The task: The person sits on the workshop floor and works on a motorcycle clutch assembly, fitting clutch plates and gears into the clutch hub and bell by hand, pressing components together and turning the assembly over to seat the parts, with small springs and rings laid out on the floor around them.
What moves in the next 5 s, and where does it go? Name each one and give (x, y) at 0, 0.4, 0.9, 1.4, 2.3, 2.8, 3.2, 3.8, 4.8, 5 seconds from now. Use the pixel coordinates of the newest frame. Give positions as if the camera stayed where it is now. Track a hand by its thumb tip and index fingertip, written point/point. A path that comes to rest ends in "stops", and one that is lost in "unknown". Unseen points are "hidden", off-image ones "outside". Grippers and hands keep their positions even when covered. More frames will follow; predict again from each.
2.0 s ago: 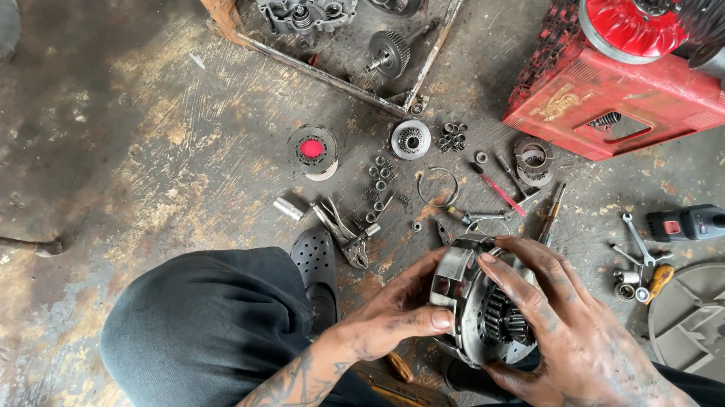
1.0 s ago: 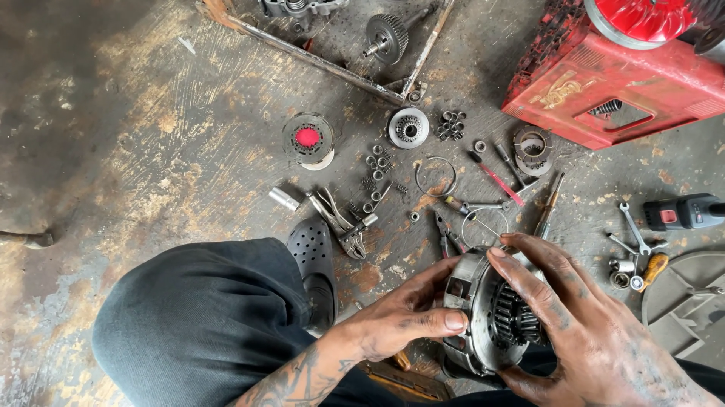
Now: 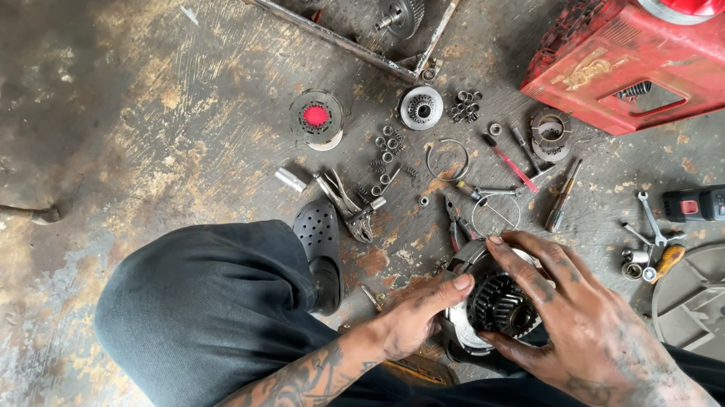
round metal clutch assembly with center gear: (489, 301) (477, 287) (465, 284) (447, 289) (452, 273) (461, 275) (463, 280) (457, 273) (445, 284) (450, 282)
left hand: (459, 282)/(487, 277) (431, 299)/(461, 289) (443, 313)/(464, 261) (406, 299)/(410, 249) (391, 251)/(454, 241) (408, 243)/(464, 249) (406, 247)/(446, 256) (439, 302)/(424, 264) (434, 284)/(465, 221) (442, 298)/(464, 228)
right hand: (490, 339)/(492, 238) (477, 325)/(501, 233) (466, 323)/(480, 252) (496, 277)/(482, 248) (497, 290)/(515, 231) (455, 306)/(490, 262) (488, 331)/(457, 272) (501, 321)/(458, 273) (470, 279)/(471, 290) (469, 291)/(462, 286)

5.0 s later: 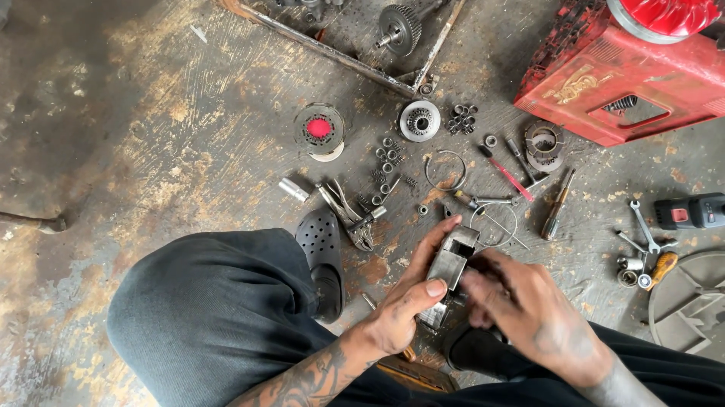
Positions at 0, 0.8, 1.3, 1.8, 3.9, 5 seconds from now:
round metal clutch assembly with center gear: (449, 275) (446, 272) (448, 275) (445, 281) (442, 299) (435, 281)
left hand: (440, 287)/(462, 222) (439, 307)/(457, 221) (441, 315)/(459, 224) (441, 331)/(453, 229) (439, 354)/(456, 247) (425, 309)/(445, 228)
right hand: (467, 285)/(460, 281) (467, 278)/(458, 283) (486, 321)/(501, 322) (474, 280)/(462, 321) (464, 314)/(471, 300) (449, 293)/(453, 295)

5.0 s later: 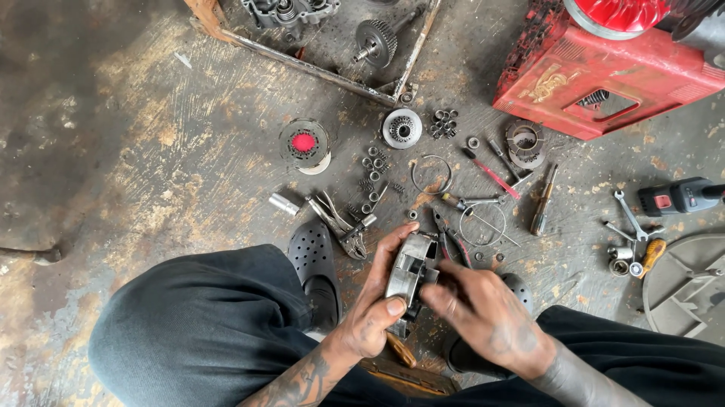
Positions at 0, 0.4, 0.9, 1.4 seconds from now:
round metal clutch assembly with center gear: (411, 279) (410, 274) (413, 293) (406, 246)
left hand: (398, 303)/(416, 227) (370, 240)/(407, 229) (345, 245)/(417, 235) (353, 239)/(382, 203)
right hand: (428, 291)/(432, 293) (446, 237)/(431, 222) (463, 257)/(447, 233) (448, 229)/(447, 202)

